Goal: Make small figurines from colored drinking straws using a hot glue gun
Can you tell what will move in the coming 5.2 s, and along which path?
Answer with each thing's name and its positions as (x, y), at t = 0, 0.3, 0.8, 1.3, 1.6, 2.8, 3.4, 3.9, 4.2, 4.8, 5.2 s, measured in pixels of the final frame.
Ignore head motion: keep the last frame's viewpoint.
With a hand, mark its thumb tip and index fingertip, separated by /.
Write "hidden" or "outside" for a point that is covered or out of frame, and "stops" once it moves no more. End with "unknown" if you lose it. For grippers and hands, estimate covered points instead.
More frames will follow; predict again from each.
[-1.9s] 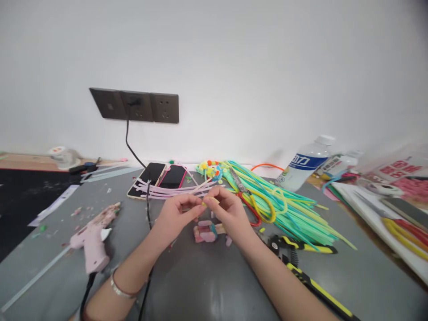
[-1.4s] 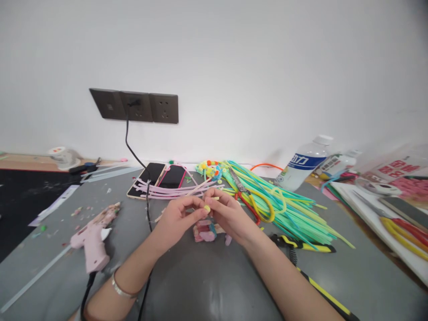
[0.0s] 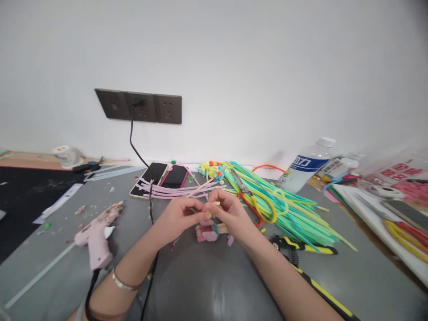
small yellow pipe cleaner piece: (209, 215) (210, 196) (206, 199) (208, 200) (206, 201) (208, 207) (205, 199) (205, 203) (207, 209) (207, 210) (206, 205)
left hand: (212, 216)/(209, 220) (206, 199)/(206, 198) (209, 203)/(208, 197) (205, 200)/(207, 201) (206, 201)/(209, 204) (206, 205)/(205, 205) (205, 198)/(203, 199) (205, 201)/(205, 208) (209, 205)/(206, 217) (209, 208)/(205, 211) (207, 205)/(202, 208)
right hand: (204, 202)/(212, 210) (214, 191)/(218, 195) (209, 198)/(214, 210) (208, 199)/(208, 202) (210, 198)/(207, 204) (210, 202)/(211, 208) (206, 201)/(206, 206) (203, 203)/(210, 204) (209, 204)/(212, 208) (209, 205)/(212, 206) (209, 201)/(215, 203)

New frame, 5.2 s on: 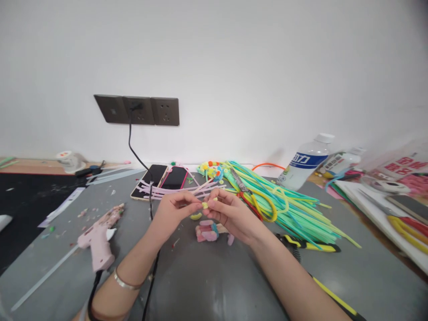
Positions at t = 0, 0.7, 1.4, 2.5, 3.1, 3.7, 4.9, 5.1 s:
small yellow pipe cleaner piece: (205, 205) (204, 200) (202, 202) (210, 223) (213, 230) (207, 216) (202, 203) (205, 209)
left hand: (205, 205)/(201, 208) (206, 204)/(207, 202) (203, 206)/(205, 208) (212, 224)/(209, 230) (214, 230)/(213, 236) (212, 218)/(206, 220) (205, 201)/(201, 211) (209, 206)/(202, 218)
right hand: (207, 201)/(213, 203) (207, 201)/(206, 208) (207, 200)/(208, 206) (210, 221)/(214, 223) (211, 229)/(217, 226) (205, 218)/(211, 219) (204, 204)/(203, 209) (208, 208)/(209, 215)

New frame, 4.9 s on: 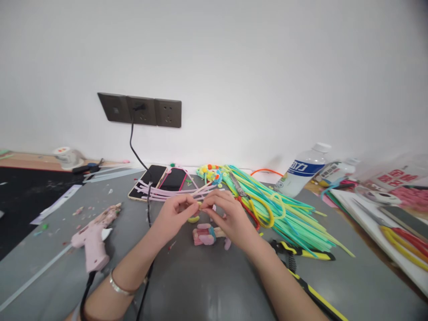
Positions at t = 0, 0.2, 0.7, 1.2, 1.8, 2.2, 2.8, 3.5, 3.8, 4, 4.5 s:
small yellow pipe cleaner piece: (200, 206) (203, 212) (205, 211) (204, 209) (204, 215) (205, 229) (204, 232) (200, 214) (193, 250) (193, 250) (195, 269)
left hand: (204, 204)/(199, 214) (207, 210)/(200, 221) (208, 212)/(204, 210) (205, 205)/(201, 212) (206, 210)/(203, 219) (207, 224)/(206, 232) (208, 227)/(206, 237) (206, 206)/(209, 194) (203, 203)/(206, 192) (196, 192)/(202, 189) (195, 193)/(202, 195)
right hand: (203, 207)/(201, 212) (207, 211)/(207, 218) (209, 205)/(209, 212) (209, 205)/(210, 212) (208, 211)/(211, 217) (208, 231)/(207, 225) (206, 232)/(207, 232) (201, 213)/(202, 214) (203, 210)/(204, 215) (204, 208)/(202, 212) (196, 277)/(200, 275)

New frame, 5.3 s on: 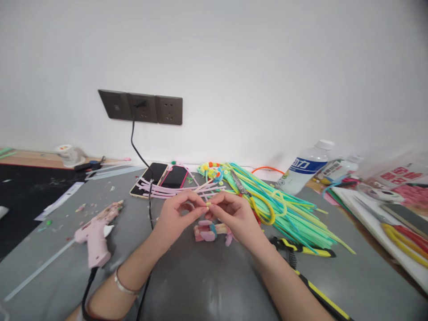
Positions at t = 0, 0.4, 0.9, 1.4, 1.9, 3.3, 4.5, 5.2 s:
left hand: (206, 206)/(204, 209) (205, 205)/(208, 203) (208, 204)/(206, 202) (205, 204)/(207, 205) (206, 207)/(210, 205) (205, 211)/(207, 210) (204, 202)/(199, 197) (206, 204)/(205, 200)
right hand: (207, 205)/(210, 209) (206, 207)/(208, 209) (205, 207)/(205, 209) (206, 204)/(208, 207) (207, 204)/(208, 209) (206, 203)/(207, 200) (208, 201)/(206, 203) (206, 204)/(207, 205)

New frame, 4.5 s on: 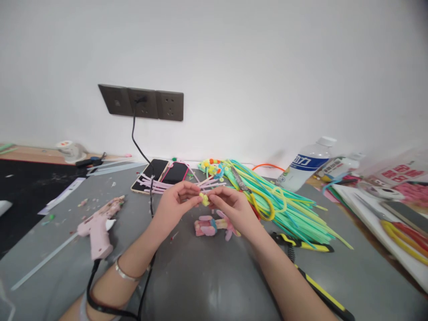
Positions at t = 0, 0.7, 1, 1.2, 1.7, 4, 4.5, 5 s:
pink hot glue gun: (98, 225) (98, 225) (98, 225) (98, 225) (98, 225) hidden (247, 210) (239, 213)
small yellow pipe cleaner piece: (205, 201) (206, 204) (206, 198) (206, 197) (207, 200) hidden (201, 190) (203, 190)

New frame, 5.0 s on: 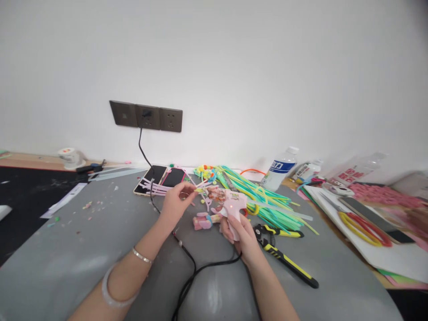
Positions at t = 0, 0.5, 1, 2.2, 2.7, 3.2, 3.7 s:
right hand: (228, 214)/(221, 219) (226, 214)/(222, 227) (225, 214)/(223, 230) (221, 219)/(219, 228) (224, 217)/(222, 233) (224, 217)/(217, 224) (220, 219)/(214, 220)

